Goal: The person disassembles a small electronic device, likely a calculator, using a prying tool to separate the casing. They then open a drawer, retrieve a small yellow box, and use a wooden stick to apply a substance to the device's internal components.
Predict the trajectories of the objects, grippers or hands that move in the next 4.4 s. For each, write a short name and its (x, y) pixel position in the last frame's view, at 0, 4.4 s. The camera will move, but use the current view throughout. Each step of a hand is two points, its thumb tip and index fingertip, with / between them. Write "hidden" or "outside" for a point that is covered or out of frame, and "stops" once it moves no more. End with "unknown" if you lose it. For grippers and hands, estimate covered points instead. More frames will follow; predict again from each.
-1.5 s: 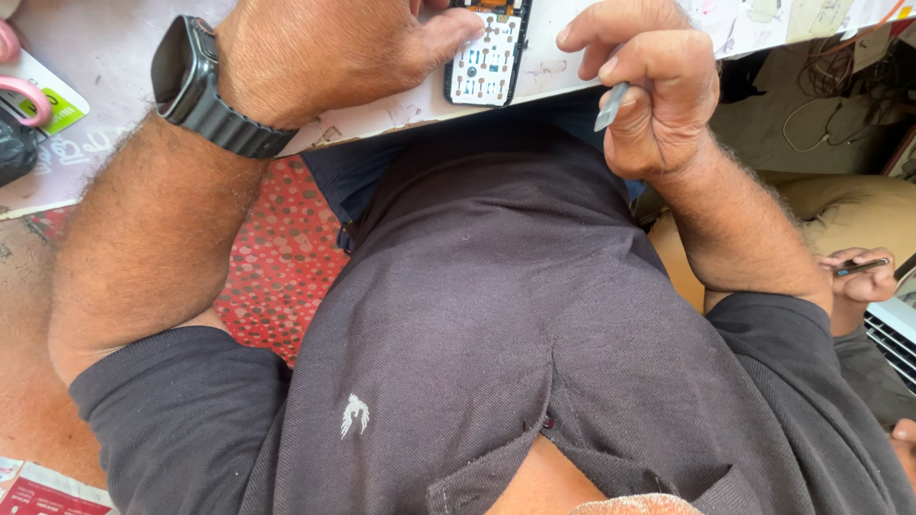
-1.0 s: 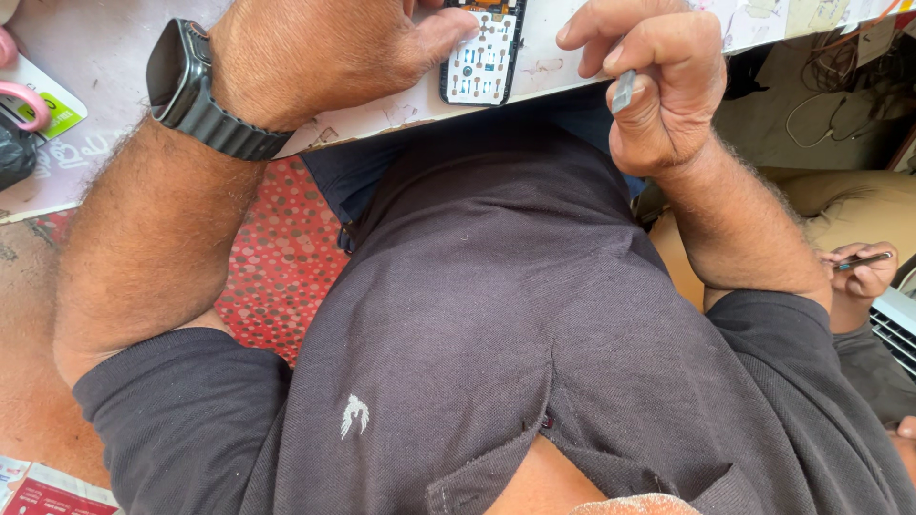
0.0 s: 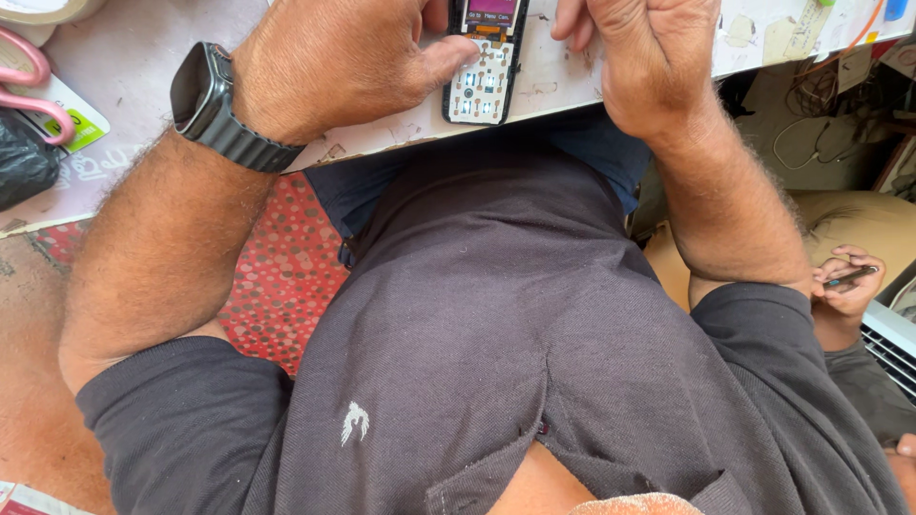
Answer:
right hand: outside/(565, 21) (604, 45)/(620, 35)

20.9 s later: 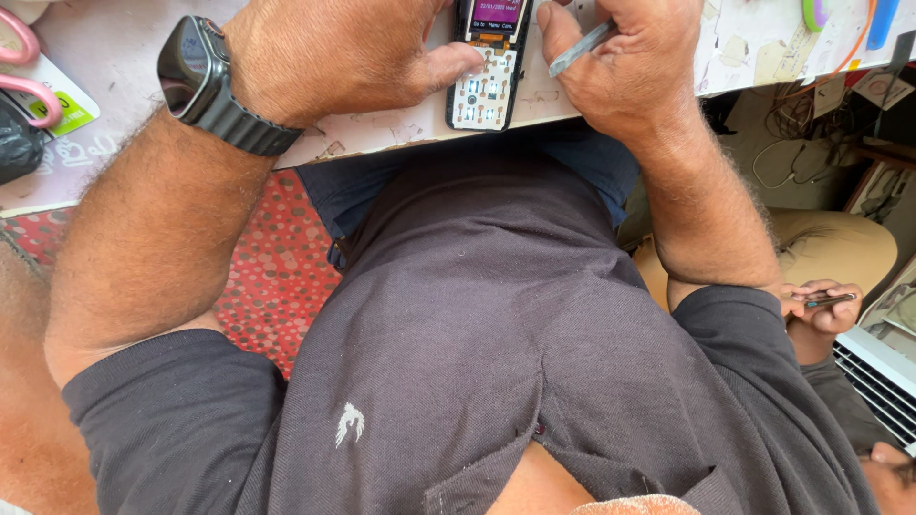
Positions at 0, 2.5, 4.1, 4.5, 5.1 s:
thin metal prying tool: (581, 47) (597, 57) hidden hidden (673, 6)
right hand: (554, 8)/(567, 16) (559, 29)/(579, 26) unknown

